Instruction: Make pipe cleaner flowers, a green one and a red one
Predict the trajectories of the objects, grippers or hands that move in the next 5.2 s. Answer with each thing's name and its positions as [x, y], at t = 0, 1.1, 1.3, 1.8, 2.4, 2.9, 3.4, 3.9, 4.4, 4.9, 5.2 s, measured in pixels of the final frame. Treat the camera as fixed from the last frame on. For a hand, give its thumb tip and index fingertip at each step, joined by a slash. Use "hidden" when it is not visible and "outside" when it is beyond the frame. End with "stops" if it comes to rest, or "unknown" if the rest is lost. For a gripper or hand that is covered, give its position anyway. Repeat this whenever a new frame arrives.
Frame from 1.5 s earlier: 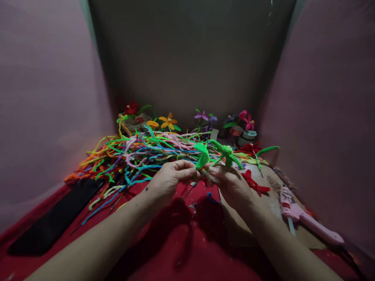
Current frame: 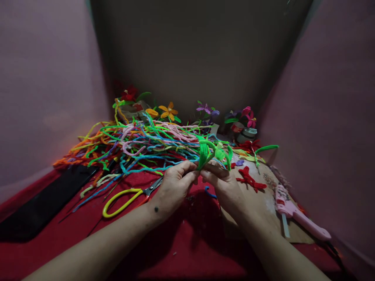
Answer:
green pipe cleaner flower with leaf: [211, 155] [215, 164] [216, 161] [215, 156] [217, 161] [218, 164] [219, 161] [214, 159] [214, 158] [211, 159] [215, 159]
left hand: [199, 173]/[199, 178] [203, 183]/[196, 191] [202, 177]/[201, 178] [196, 173]/[198, 183] [201, 179]/[196, 191] [198, 176]/[192, 188] [201, 184]/[196, 193] [194, 175]/[195, 183] [199, 180]/[189, 188] [195, 178]/[202, 180] [200, 176]/[202, 183]
right hand: [206, 173]/[208, 181] [202, 174]/[198, 172] [202, 172]/[197, 168] [201, 175]/[201, 181] [200, 172]/[195, 166] [199, 175]/[197, 163] [201, 176]/[198, 168] [201, 173]/[195, 170] [201, 176]/[200, 168] [202, 176]/[194, 176] [198, 178]/[193, 171]

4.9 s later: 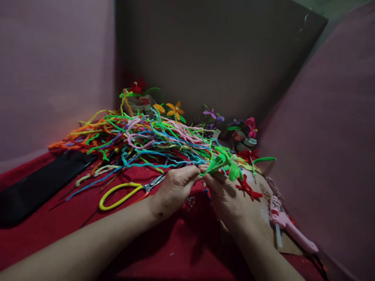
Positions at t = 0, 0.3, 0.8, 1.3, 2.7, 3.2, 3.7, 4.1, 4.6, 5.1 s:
green pipe cleaner flower with leaf: [220, 162] [224, 162] [225, 163] [222, 160] [220, 162] [216, 157] [208, 148] [210, 152] [206, 152] [208, 156]
left hand: [201, 179]/[207, 182] [206, 178]/[207, 185] [209, 177]/[202, 193] [201, 175]/[198, 187] [207, 179]/[200, 189] [205, 176]/[202, 183] [195, 171]/[194, 169] [196, 170]/[192, 176] [194, 171]/[186, 176] [193, 175]/[190, 179]
right hand: [211, 177]/[206, 177] [205, 180]/[200, 172] [209, 178]/[202, 177] [210, 179]/[200, 181] [208, 178]/[206, 184] [204, 171]/[199, 174] [199, 164]/[196, 165] [198, 169]/[193, 169] [195, 172]/[192, 167] [195, 174]/[191, 166]

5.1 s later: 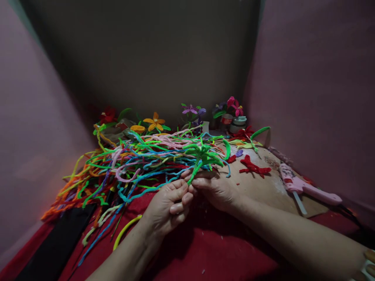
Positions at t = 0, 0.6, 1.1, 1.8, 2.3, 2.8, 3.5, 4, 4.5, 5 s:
right hand: [194, 184]/[187, 177] [192, 180]/[188, 184] [191, 181]/[187, 191] [193, 183]/[188, 179] [195, 182]/[194, 191] [193, 185]/[187, 182] [192, 183]/[191, 186] [190, 184]/[184, 183] [191, 182]/[184, 181] [194, 182]/[187, 184]

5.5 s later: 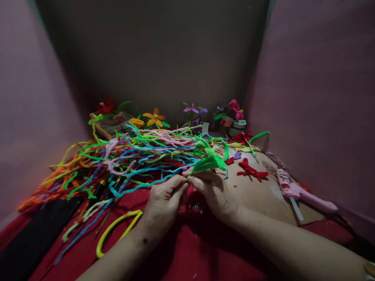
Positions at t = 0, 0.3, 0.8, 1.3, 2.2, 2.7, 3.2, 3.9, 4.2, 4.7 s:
green pipe cleaner flower with leaf: [206, 160] [205, 159] [202, 156] [201, 154] [197, 157] [197, 158] [200, 158] stops
right hand: [189, 179]/[182, 176] [190, 179]/[184, 178] [192, 185]/[184, 179] [191, 178]/[189, 182] [189, 181]/[187, 186] [189, 180]/[182, 179] [190, 178]/[185, 176] [190, 180]/[184, 183] [190, 182]/[187, 177] [191, 180]/[190, 178]

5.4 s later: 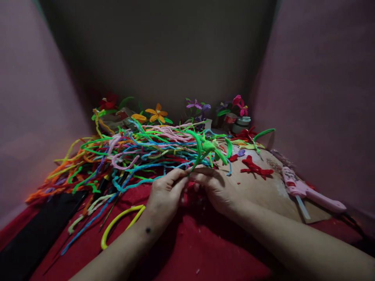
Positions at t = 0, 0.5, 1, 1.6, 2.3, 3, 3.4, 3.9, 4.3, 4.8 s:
green pipe cleaner flower with leaf: [203, 152] [202, 149] [204, 152] [203, 152] [205, 151] [187, 159] [192, 160] [191, 159] [192, 158] [183, 158]
left hand: [190, 178]/[192, 183] [192, 176]/[191, 181] [192, 184]/[193, 184] [189, 182]/[194, 182] [195, 176]/[190, 184] [191, 180]/[186, 185] [192, 179]/[189, 176] [191, 179]/[185, 167] [191, 179]/[183, 170] [192, 180]/[183, 173]
right hand: [193, 174]/[192, 181] [193, 176]/[186, 174] [195, 175]/[192, 174] [193, 176]/[195, 183] [193, 174]/[193, 179] [187, 190]/[186, 198] [184, 189]/[185, 200] [184, 191]/[177, 197] [185, 191]/[183, 200] [186, 190]/[179, 200]

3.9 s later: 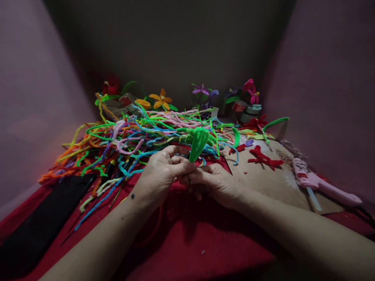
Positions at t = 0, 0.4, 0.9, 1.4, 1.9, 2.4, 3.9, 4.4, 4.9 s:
green pipe cleaner flower with leaf: [197, 144] [199, 144] [190, 144] [190, 147] [191, 141] [186, 145] [187, 148] [189, 142] [191, 143]
left hand: [197, 164]/[191, 153] [198, 165]/[189, 156] [198, 166]/[189, 159] [197, 167]/[192, 175] [198, 163]/[189, 166] [199, 169]/[189, 174] [195, 167]/[190, 178] [196, 163]/[192, 172] [200, 167]/[189, 174]
right hand: [190, 177]/[183, 182] [191, 176]/[189, 186] [192, 175]/[184, 185] [196, 185]/[184, 193] [192, 174]/[190, 186] [192, 178]/[188, 184] [193, 177]/[189, 189] [193, 175]/[187, 182] [195, 173]/[188, 182]

